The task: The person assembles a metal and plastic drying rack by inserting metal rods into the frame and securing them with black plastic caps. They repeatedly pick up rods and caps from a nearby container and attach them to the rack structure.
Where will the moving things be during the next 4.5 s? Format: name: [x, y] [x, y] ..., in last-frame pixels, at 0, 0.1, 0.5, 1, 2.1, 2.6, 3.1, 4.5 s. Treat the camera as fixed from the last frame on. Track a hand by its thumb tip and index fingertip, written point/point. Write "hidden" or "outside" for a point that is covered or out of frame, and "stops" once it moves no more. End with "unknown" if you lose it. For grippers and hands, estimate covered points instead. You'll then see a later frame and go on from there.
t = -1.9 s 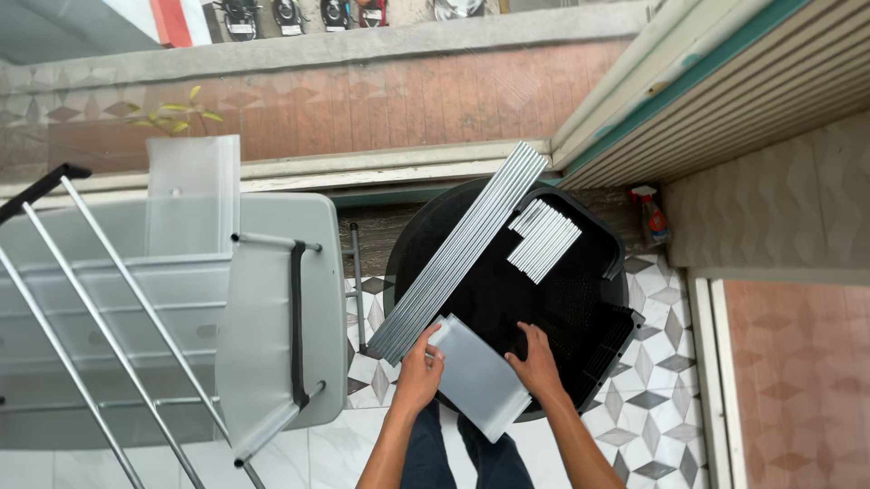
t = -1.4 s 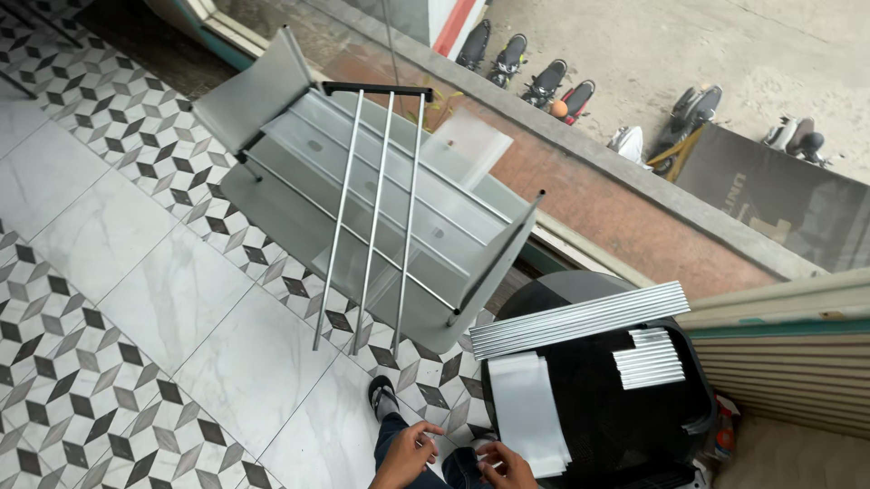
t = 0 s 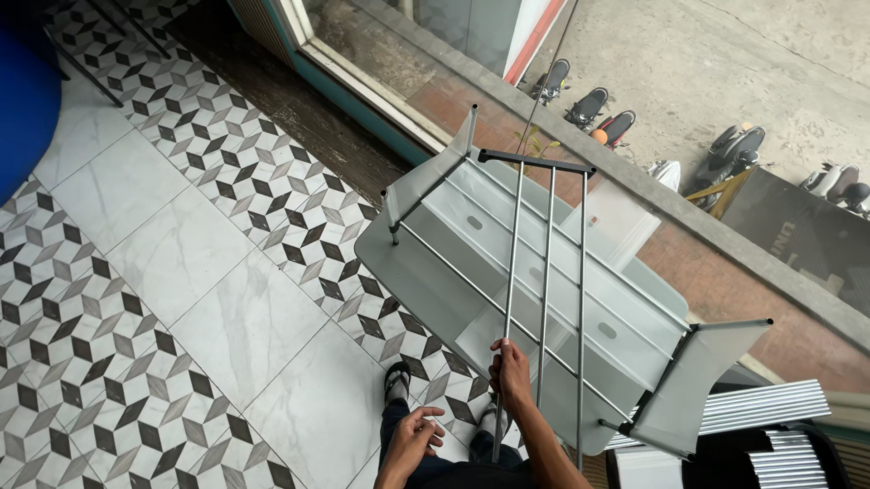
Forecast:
black plastic bracket with two metal rods: [530, 278] [532, 269] [544, 291] [485, 327] [506, 293] [525, 323] [508, 336] [541, 357]
long silver metal rod: [582, 319] [582, 313] [583, 341] [545, 354] [612, 307] [634, 366] [617, 388] [672, 427]
left hand: [433, 420]/[443, 414] [425, 408]/[437, 402] [396, 273]/[409, 268] [470, 205]/[455, 211] [495, 153]/[479, 171] [502, 202]/[492, 223] [487, 217]/[469, 242] [534, 247]/[500, 266]
right hand: [506, 339]/[495, 352] [510, 343]/[499, 358] [513, 409]/[501, 427] [499, 459]/[496, 483] [512, 431]/[508, 444] [499, 355]/[477, 362] [484, 356]/[478, 375] [483, 309]/[483, 338]

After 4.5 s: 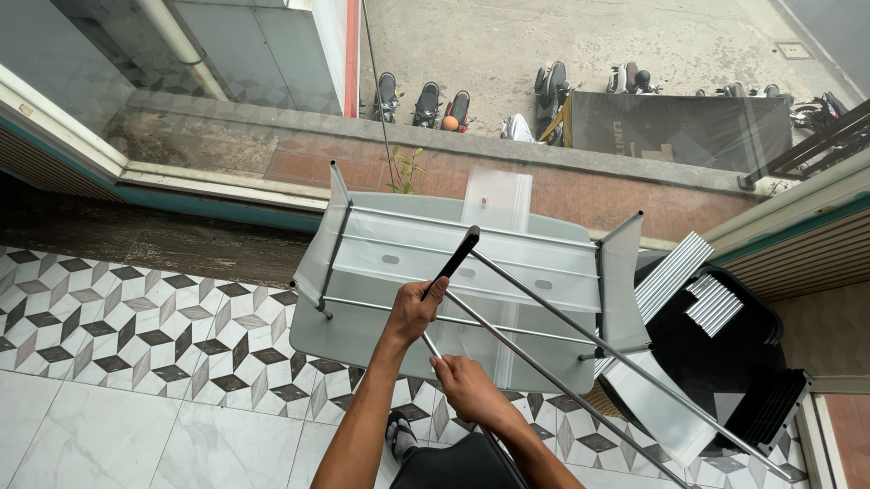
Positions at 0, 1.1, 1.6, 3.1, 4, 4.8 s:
black plastic bracket with two metal rods: [506, 364] [530, 356] [514, 371] [445, 366] [462, 375] [416, 301]
long silver metal rod: [629, 364] [649, 313] [630, 366] [555, 364] [522, 390] [472, 356]
left hand: [445, 279]/[427, 310] [455, 271]/[442, 304] [459, 293]/[462, 315] [389, 252]/[400, 282] [472, 282]/[445, 304] [446, 182]/[419, 213]
right hand: [434, 357]/[449, 382] [461, 353]/[480, 380] [477, 355]/[473, 373] [506, 467]/[481, 447] [546, 398]/[562, 433] [475, 372]/[481, 402]

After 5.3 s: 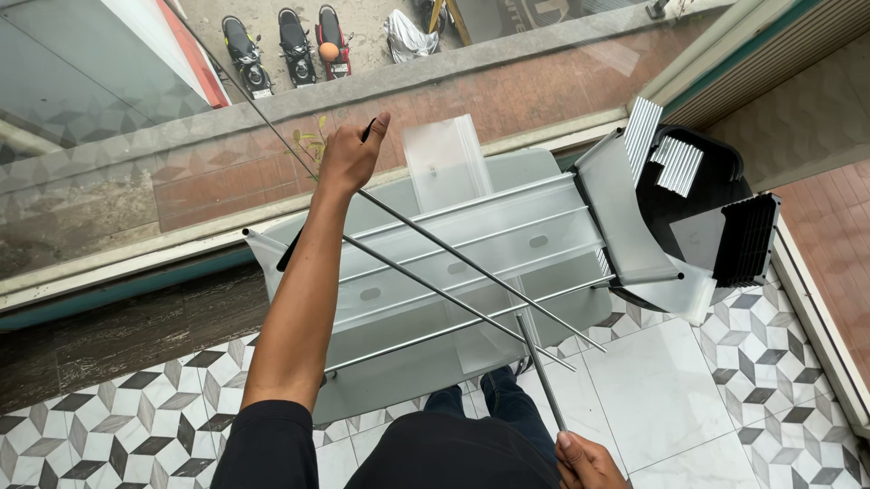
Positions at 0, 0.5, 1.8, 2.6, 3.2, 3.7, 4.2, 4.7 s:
black plastic bracket with two metal rods: [415, 265] [410, 255] [444, 259] stops
long silver metal rod: [555, 407] [551, 430] [810, 346] [863, 273] [855, 196] [840, 172] [824, 237] [708, 218]
left hand: [390, 117]/[366, 162] [370, 139]/[358, 117] [656, 418]/[663, 417] [766, 359]/[768, 356] [743, 271]/[744, 271] [781, 256]/[781, 254] [772, 208]/[755, 202] [675, 179]/[674, 178]
right hand: [564, 431]/[568, 462] [552, 461]/[542, 474] [775, 387]/[758, 381] [862, 303]/[839, 285] [836, 222]/[820, 217] [847, 172]/[826, 158] [835, 247]/[806, 235] [790, 271]/[797, 287]

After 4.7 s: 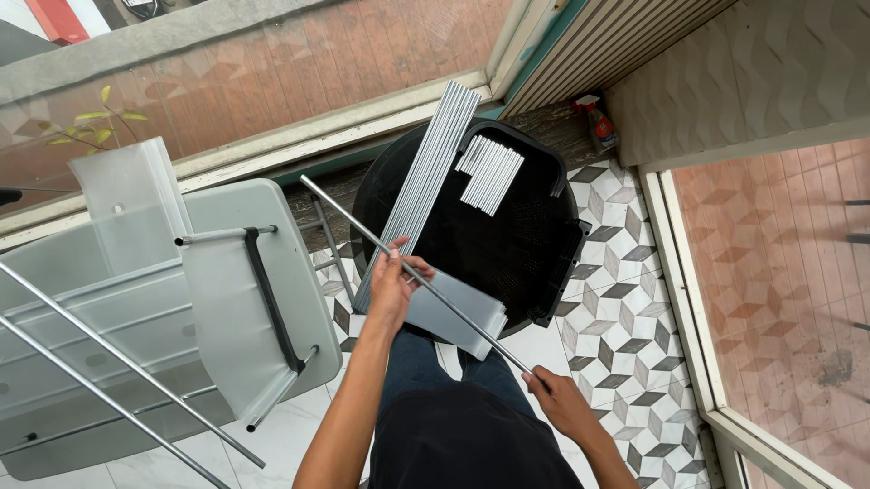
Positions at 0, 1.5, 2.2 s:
long silver metal rod: [442, 299] [417, 144] [422, 141]
left hand: [394, 252]/[409, 244] [389, 217]/[388, 202] [390, 212]/[394, 194]
right hand: [526, 373]/[535, 390] [471, 256]/[480, 244] [469, 256]/[479, 244]

